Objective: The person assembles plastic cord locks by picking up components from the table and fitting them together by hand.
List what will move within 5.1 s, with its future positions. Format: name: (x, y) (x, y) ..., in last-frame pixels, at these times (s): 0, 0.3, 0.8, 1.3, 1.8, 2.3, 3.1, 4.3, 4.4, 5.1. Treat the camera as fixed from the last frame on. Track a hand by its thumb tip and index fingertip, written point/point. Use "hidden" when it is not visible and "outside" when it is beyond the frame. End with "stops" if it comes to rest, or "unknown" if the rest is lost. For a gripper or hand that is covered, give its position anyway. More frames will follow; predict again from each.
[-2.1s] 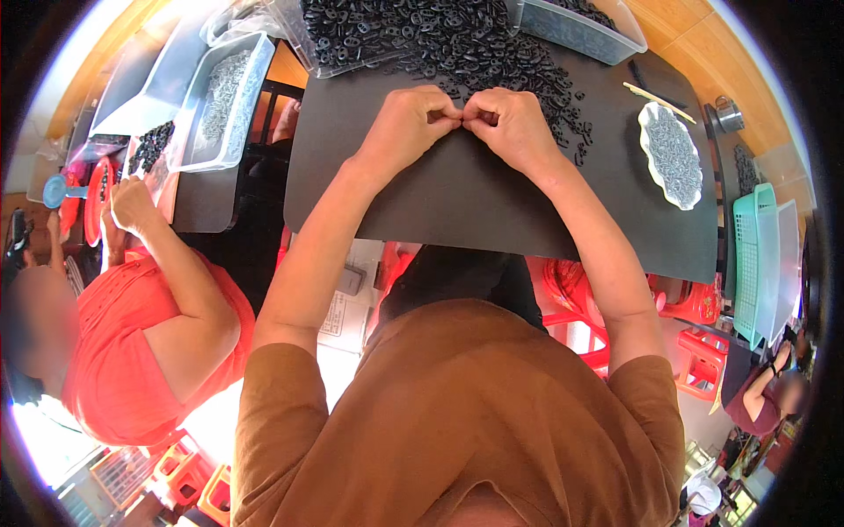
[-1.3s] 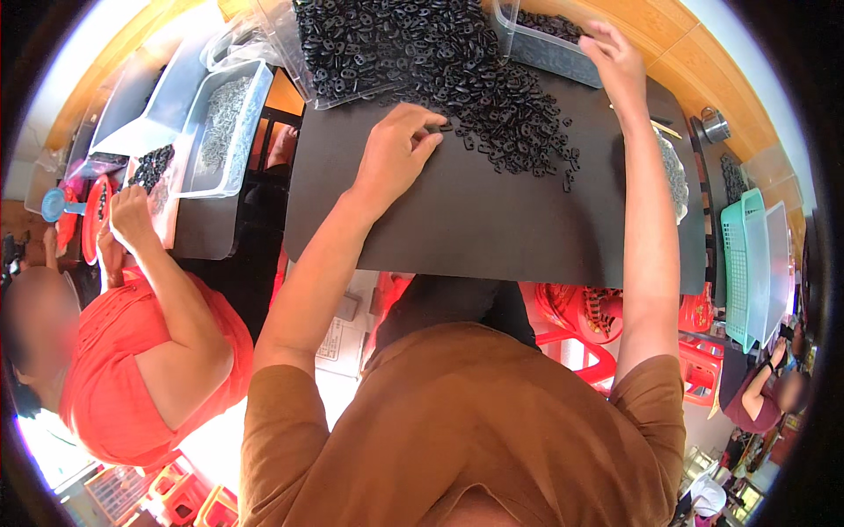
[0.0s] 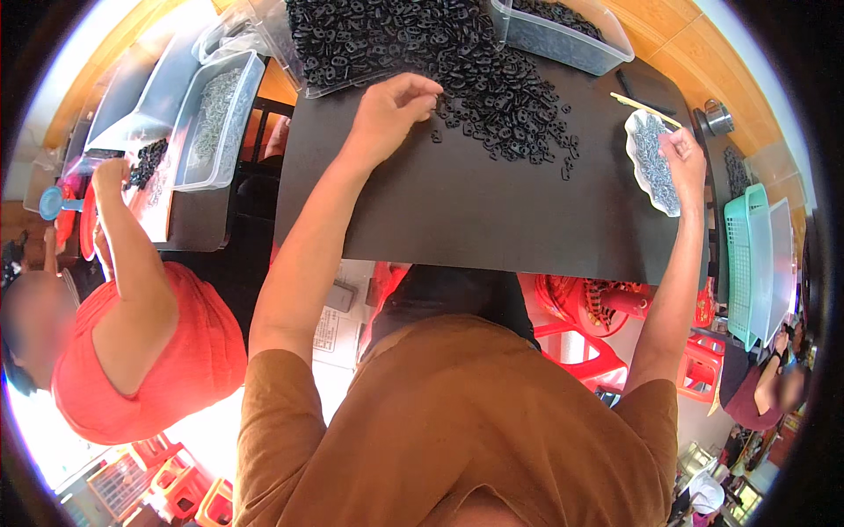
black cord lock plunger: (439, 92) (442, 93) (456, 95) (455, 101) (458, 107) (458, 106) (458, 94) (456, 108) (454, 109) hidden
left hand: (431, 102)/(436, 94) (437, 103)/(438, 86) (450, 105)/(450, 94) (449, 106)/(448, 103) (453, 111)/(449, 110) (455, 111)/(449, 111) (455, 102)/(453, 102) (434, 100)/(440, 90) (434, 101)/(440, 89) (444, 108)/(449, 100)
right hand: (660, 140)/(663, 142) (555, 92)/(557, 96) (465, 93)/(468, 95) (478, 92)/(477, 91) (468, 104)/(464, 104) (463, 106)/(463, 110) (462, 97)/(465, 101) (464, 111)/(461, 106) stops

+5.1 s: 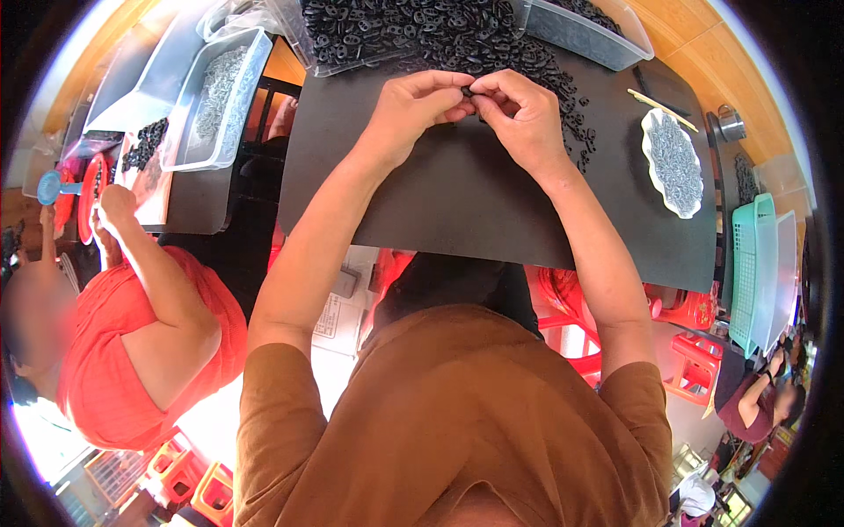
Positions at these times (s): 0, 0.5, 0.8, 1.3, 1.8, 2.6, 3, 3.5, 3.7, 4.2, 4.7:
black oval cord lock housing: (467, 91) (465, 86) (468, 89) (450, 125) (459, 139) (459, 142) hidden hidden hidden hidden hidden
left hand: (463, 93)/(467, 85) (455, 91)/(458, 77) (457, 96)/(462, 78) (441, 129)/(444, 117) (448, 142)/(451, 134) (449, 143)/(450, 137) (443, 125)/(445, 112) (453, 112)/(459, 88) (470, 99)/(474, 87) (456, 90)/(464, 83) (457, 90)/(464, 85)
right hand: (477, 97)/(476, 88) (475, 100)/(479, 87) (475, 102)/(479, 88) (457, 134)/(463, 118) (466, 146)/(469, 135) (463, 147)/(468, 141) (537, 61)/(528, 47) (658, 112)/(660, 98) (665, 148)/(667, 142) (664, 146)/(667, 145) (664, 146)/(672, 151)

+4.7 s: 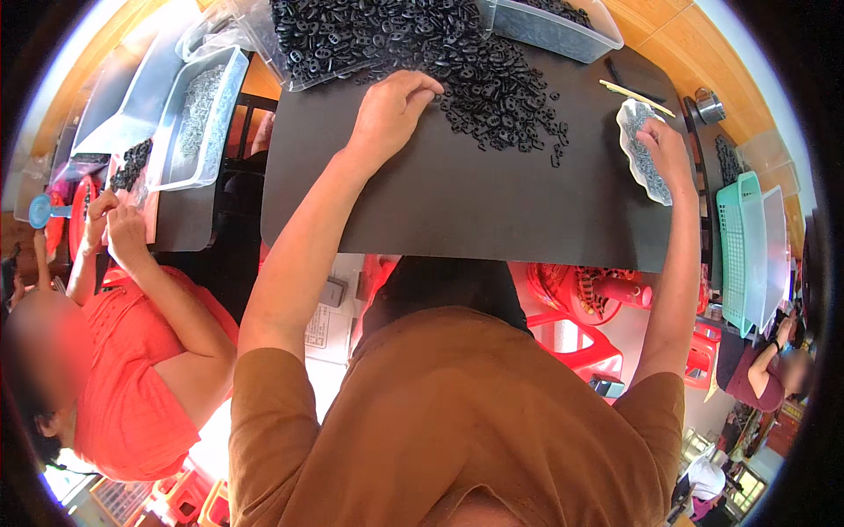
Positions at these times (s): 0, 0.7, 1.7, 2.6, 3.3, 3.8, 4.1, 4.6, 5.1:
small metal spring: hidden hidden hidden hidden (468, 106) (481, 86) (473, 77) hidden hidden
left hand: (428, 95)/(435, 90) (491, 125)/(494, 111) (418, 93)/(422, 84) (451, 98)/(452, 89) (411, 92)/(412, 81) (432, 108)/(435, 99) (445, 114)/(446, 106) (452, 94)/(453, 94) (451, 90)/(449, 83)
right hand: (641, 134)/(650, 138) (646, 139)/(650, 141) (477, 102)/(468, 91) (458, 102)/(455, 91) (473, 111)/(470, 106) (487, 91)/(480, 79) (478, 81)/(474, 75) (467, 93)/(461, 87) (462, 96)/(459, 92)

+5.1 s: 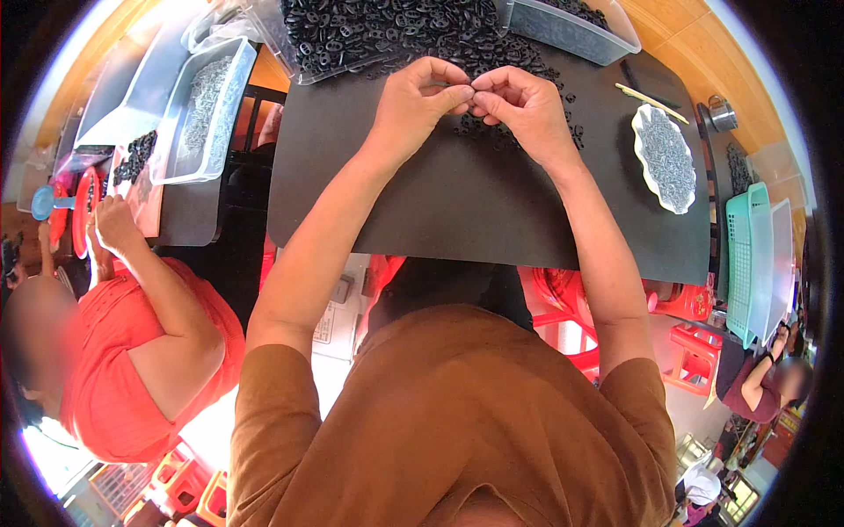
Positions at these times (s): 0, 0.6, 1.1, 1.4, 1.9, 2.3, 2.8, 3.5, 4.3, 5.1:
black cord lock plunger: (472, 88) (473, 88) (472, 92) (474, 94) (473, 96) (475, 98) (477, 96) (478, 95) (481, 93) (489, 78)
left hand: (466, 88)/(463, 80) (467, 90)/(468, 85) (468, 97)/(469, 91) (471, 101)/(470, 95) (469, 101)/(468, 98) (472, 104)/(470, 102) (472, 102)/(471, 99) (472, 101)/(471, 98) (474, 98)/(473, 98) (480, 83)/(483, 78)
right hand: (477, 94)/(473, 90) (488, 90)/(483, 88) (490, 94)/(487, 88) (486, 98)/(485, 89) (486, 99)/(486, 92) (485, 99)/(487, 95) (489, 94)/(490, 93) (493, 94)/(492, 90) (492, 93)/(486, 83) (495, 82)/(492, 80)

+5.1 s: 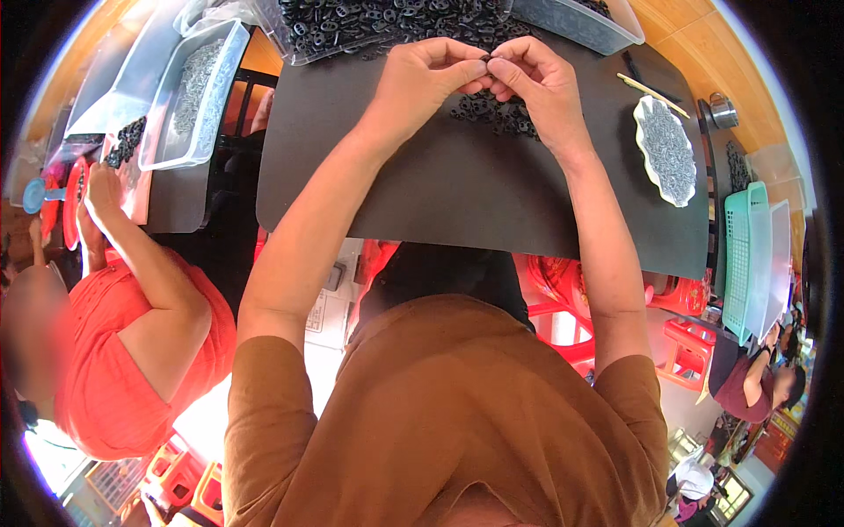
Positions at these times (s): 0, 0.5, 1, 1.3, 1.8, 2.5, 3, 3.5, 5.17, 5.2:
black cord lock plunger: (487, 59) (503, 63) (482, 75) (474, 73) (456, 70) hidden hidden hidden hidden hidden
black oval cord lock housing: hidden hidden (424, 53) (430, 57) (434, 60) (446, 73) (424, 86) (419, 107) (420, 127) (420, 127)
left hand: (477, 64)/(480, 60) (422, 87)/(424, 66) (421, 68)/(424, 51) (428, 66)/(432, 50) (430, 70)/(435, 48) (435, 79)/(440, 66) (414, 93)/(417, 81) (407, 112)/(410, 103) (411, 131)/(411, 123) (411, 131)/(411, 123)
right hand: (492, 63)/(489, 61) (509, 60)/(508, 60) (488, 74)/(486, 72) (481, 73)/(478, 68) (463, 68)/(459, 61) (451, 89)/(453, 70) unknown

